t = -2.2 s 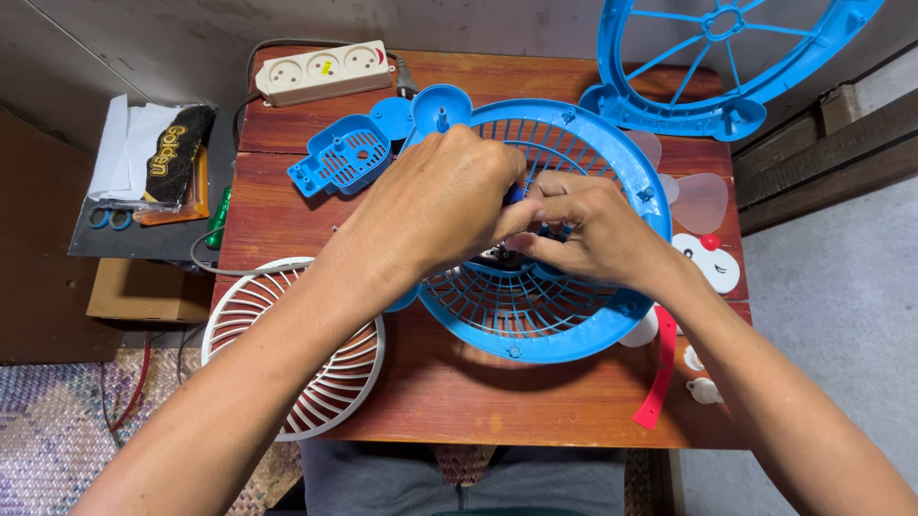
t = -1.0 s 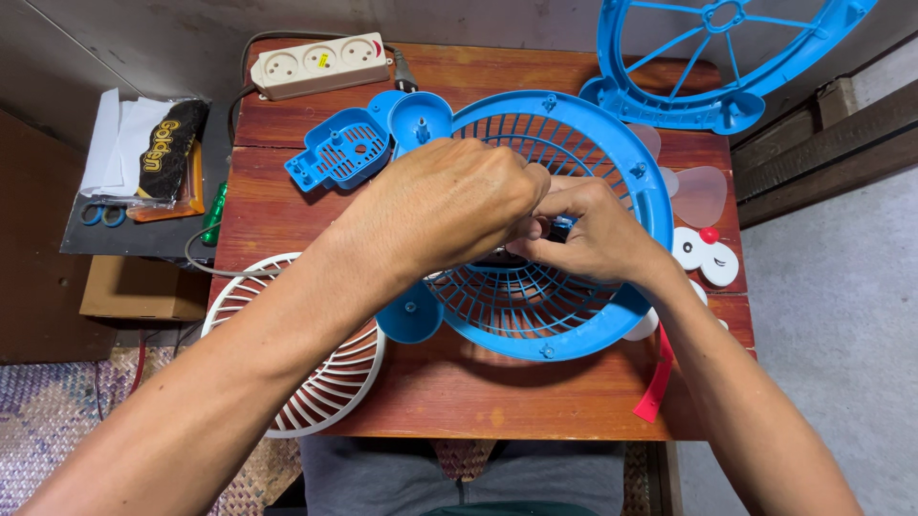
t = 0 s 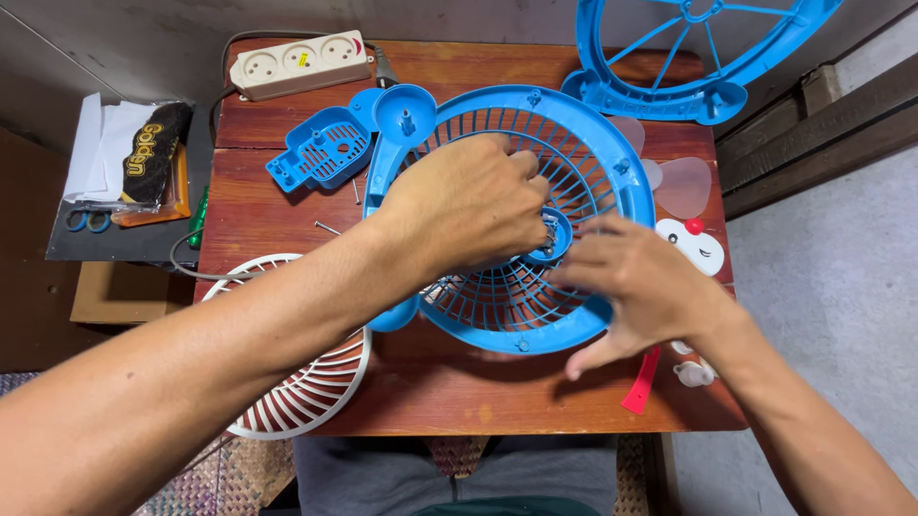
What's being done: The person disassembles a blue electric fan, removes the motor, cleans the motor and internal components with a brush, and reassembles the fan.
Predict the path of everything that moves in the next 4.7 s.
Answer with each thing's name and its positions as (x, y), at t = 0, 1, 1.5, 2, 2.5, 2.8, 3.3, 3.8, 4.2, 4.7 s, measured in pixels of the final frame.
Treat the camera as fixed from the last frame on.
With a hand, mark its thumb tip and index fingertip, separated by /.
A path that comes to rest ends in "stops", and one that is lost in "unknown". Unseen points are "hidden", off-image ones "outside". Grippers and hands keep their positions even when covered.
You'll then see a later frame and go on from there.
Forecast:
left hand: (515, 225)/(497, 223) (523, 220)/(507, 217) (503, 204)/(486, 207) (508, 209)/(489, 210) (507, 190)/(501, 169) (516, 226)/(485, 224) (499, 207)/(486, 199) (490, 199)/(475, 214) (494, 212)/(486, 208) (404, 224)/(374, 209)
right hand: (575, 369)/(558, 279) (560, 342)/(563, 304) (562, 352)/(561, 304) (562, 352)/(561, 300) (561, 353)/(560, 303) (558, 348)/(559, 303) (560, 352)/(558, 300) (557, 350)/(557, 300) (557, 354)/(553, 301) (528, 295)/(548, 244)

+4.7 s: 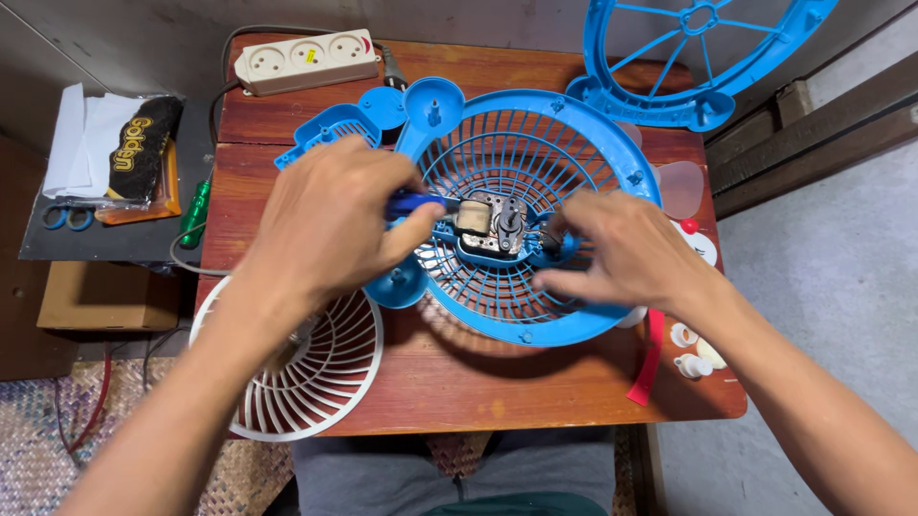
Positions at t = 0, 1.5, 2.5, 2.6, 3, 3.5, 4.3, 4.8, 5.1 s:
blue-handled screwdriver: (427, 205) (409, 232) (409, 231) (410, 231) (410, 231) (432, 236) (479, 226) (461, 211) (449, 201)
left hand: (434, 215)/(404, 200) (419, 230)/(397, 225) (419, 232)/(400, 224) (419, 232)/(400, 225) (419, 233)/(400, 224) (436, 253)/(425, 226) (467, 237)/(464, 207) (510, 226)/(477, 208) (523, 233)/(501, 193)
right hand: (544, 287)/(561, 239) (501, 252)/(500, 201) (517, 262)/(479, 182) (512, 259)/(490, 189) (508, 251)/(497, 202) (519, 246)/(495, 205) (519, 239)/(496, 207) (516, 238)/(506, 213) (511, 245)/(498, 209)

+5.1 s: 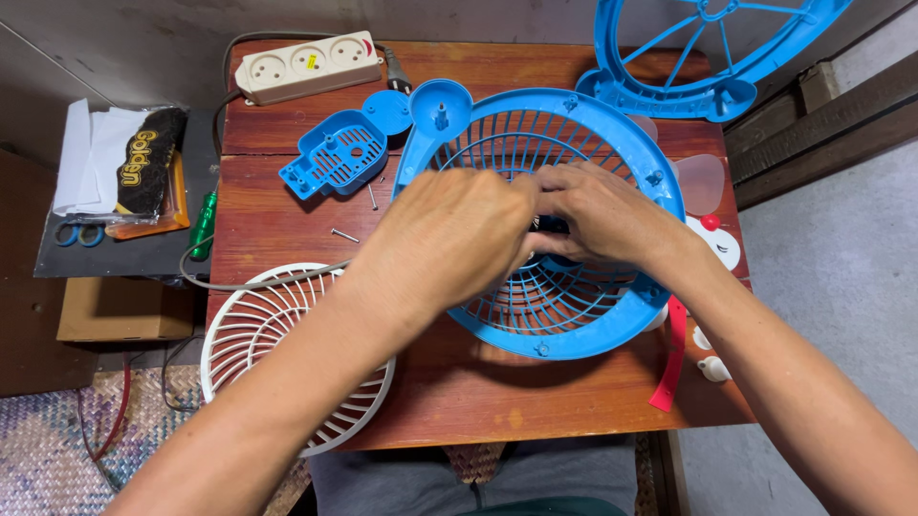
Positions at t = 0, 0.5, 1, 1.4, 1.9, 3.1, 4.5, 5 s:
blue fan housing with grille and motor: (539, 224) (545, 220) (552, 208) (550, 207) (534, 221) stops
blue-handled screwdriver: (465, 209) (446, 192) (337, 232) (350, 230) (336, 233) (315, 247) stops
metal motor bearing bracket: (520, 228) (520, 228) (520, 228) (520, 228) (520, 228) (524, 231) (527, 221) (524, 192)
left hand: (543, 240)/(518, 199) (456, 196)/(432, 186) (321, 248)/(316, 232) (336, 249)/(325, 233) (346, 231)/(329, 213) (512, 264)/(501, 205) (516, 252)/(508, 196) (511, 237)/(501, 174)
right hand: (528, 250)/(512, 213) (540, 247)/(512, 210) (532, 241)/(505, 201) (537, 236)/(508, 202) (530, 267)/(525, 184) (536, 261)/(539, 206) (535, 265)/(553, 217) (539, 264)/(548, 210)

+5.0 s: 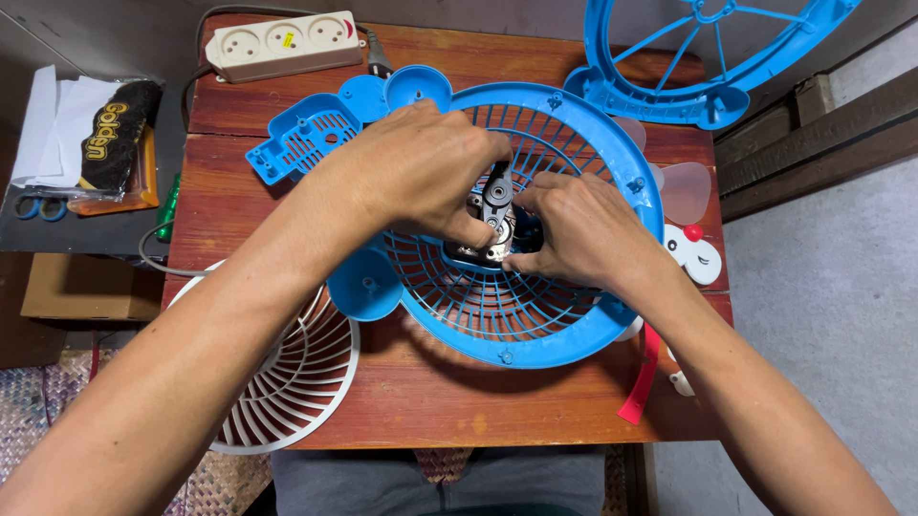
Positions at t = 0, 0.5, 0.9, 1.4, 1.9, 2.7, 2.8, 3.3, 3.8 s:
blue fan housing with grille and motor: (514, 225) (502, 225) (489, 210) stops
metal motor bearing bracket: (498, 192) (403, 172) (257, 154) (205, 187) (241, 203) (246, 205) (251, 214) (250, 199) (247, 192)
left hand: (483, 238)/(475, 172) (383, 232)/(387, 141) (234, 225)/(219, 106) (193, 232)/(168, 156) (222, 243)/(206, 176) (219, 188)/(220, 173) (213, 188)/(213, 174) (213, 194)/(211, 186) (209, 191)/(208, 182)
right hand: (513, 267)/(526, 212) (456, 219)/(453, 190) (281, 214)/(279, 209) (242, 215)/(236, 198) (272, 209)/(275, 209) (276, 208)/(280, 200) (268, 211)/(266, 208) (251, 204)/(252, 193) (255, 204)/(250, 185)

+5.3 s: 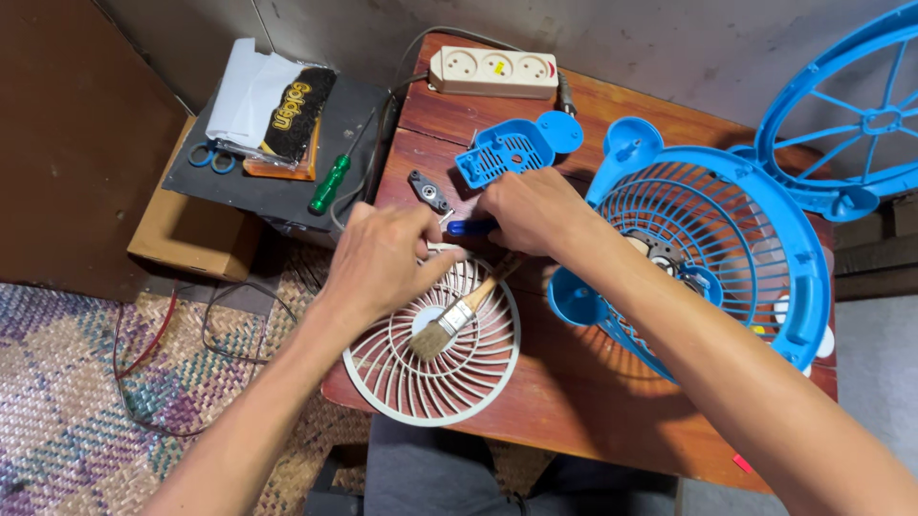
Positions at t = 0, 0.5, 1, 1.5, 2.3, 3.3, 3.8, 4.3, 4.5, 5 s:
blue fan housing with grille and motor: (694, 265) (694, 265) (703, 286) (708, 284) (705, 281) (729, 289) (705, 281) (696, 281) stops
paintbrush with red-tipped wooden handle: (466, 308) (494, 288) (638, 207) (683, 246) (699, 266) (765, 197) (835, 240) (811, 249) (798, 257) (806, 263)
left hand: (461, 261)/(434, 247) (470, 324)/(448, 305) (662, 241)/(654, 222) (693, 265)/(678, 259) (714, 282)/(698, 270) (767, 242)/(735, 221) (636, 298)/(653, 249) (631, 292)/(636, 261) (630, 289)/(636, 260) (627, 296)/(638, 253)
right hand: (501, 236)/(487, 220) (586, 214)/(584, 194) (735, 298)/(739, 275) (728, 307)/(729, 285) (728, 304)/(725, 284) (748, 279)/(765, 227) (778, 256)/(784, 243) (756, 259)/(765, 253) (749, 268)/(759, 259) (752, 266)/(769, 265)

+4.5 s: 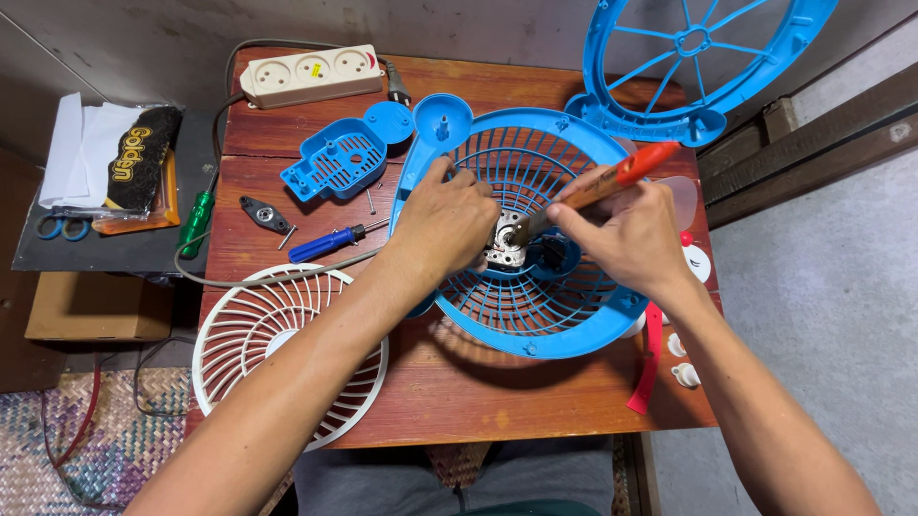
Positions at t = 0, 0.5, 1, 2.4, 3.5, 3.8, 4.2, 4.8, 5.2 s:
paintbrush with red-tipped wooden handle: (592, 189) (591, 195) (587, 192) (626, 156) (587, 180) (590, 172) (580, 173) (576, 220) (639, 178)
left hand: (476, 255)/(473, 225) (475, 263)/(473, 218) (475, 263)/(475, 210) (491, 285)/(503, 228) (475, 253)/(525, 171) (476, 256)/(526, 164) (467, 263)/(463, 212) (474, 256)/(468, 217) (472, 260)/(475, 204)
right hand: (556, 210)/(568, 199) (551, 209)/(568, 203) (561, 219)/(559, 201) (578, 186)/(592, 170) (546, 201)/(557, 180) (550, 202)/(557, 181) (542, 204)/(539, 190) (555, 240)/(552, 227) (602, 203)/(607, 187)

